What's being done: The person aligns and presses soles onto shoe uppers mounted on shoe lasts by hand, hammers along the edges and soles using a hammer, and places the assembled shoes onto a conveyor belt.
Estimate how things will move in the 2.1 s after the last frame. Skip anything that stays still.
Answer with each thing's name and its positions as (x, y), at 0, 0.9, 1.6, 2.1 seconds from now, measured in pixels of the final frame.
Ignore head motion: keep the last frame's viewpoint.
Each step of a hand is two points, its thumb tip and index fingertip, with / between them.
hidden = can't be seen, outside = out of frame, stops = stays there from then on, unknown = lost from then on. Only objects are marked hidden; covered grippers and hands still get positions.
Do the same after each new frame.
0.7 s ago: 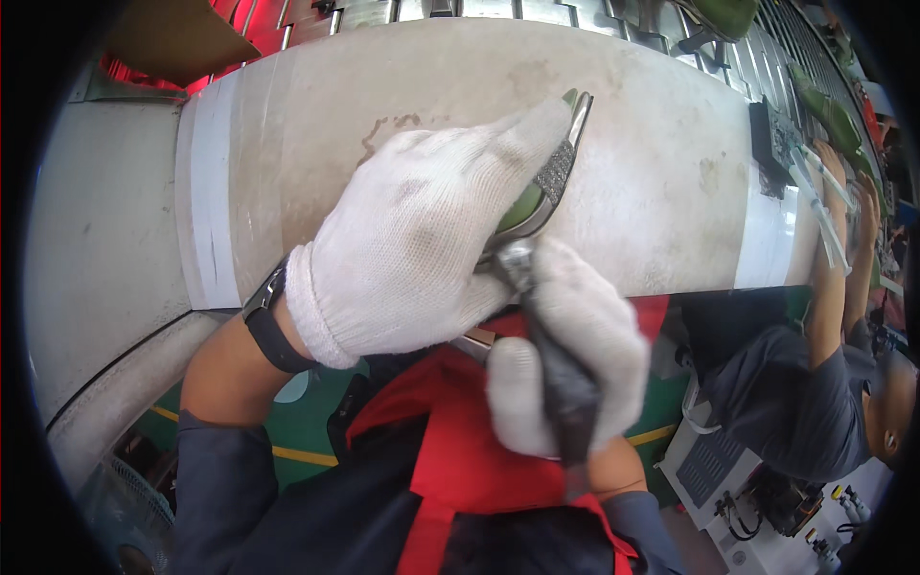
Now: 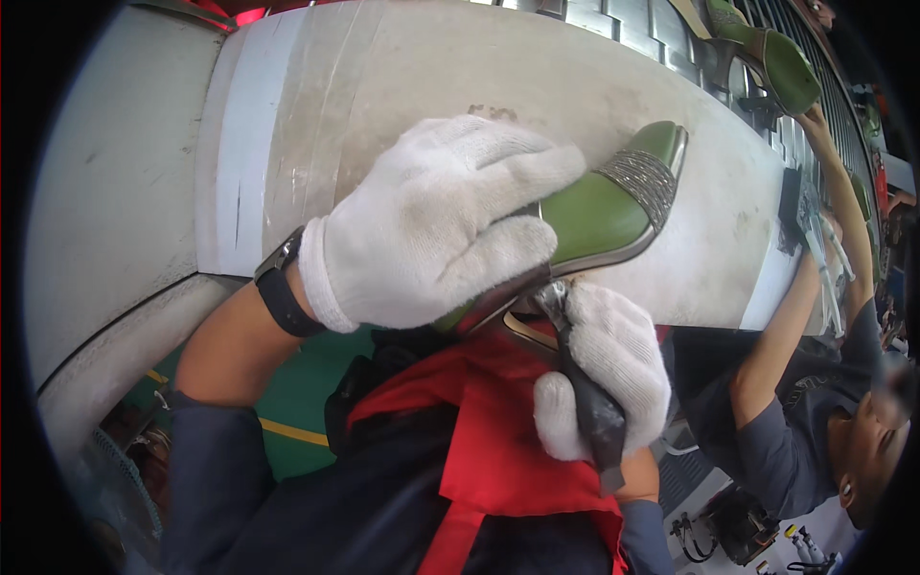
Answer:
green high-heeled shoe on a last: (575, 230) (621, 216) (782, 137) (718, 269)
metal shoemaker's hammer: (592, 395) (738, 299) (727, 223) (799, 497)
left hand: (523, 228)/(569, 156) (598, 249)/(638, 115) unknown
right hand: (541, 370)/(563, 339) (709, 271)/(704, 224) (717, 177)/(699, 157) (719, 535)/(828, 435)

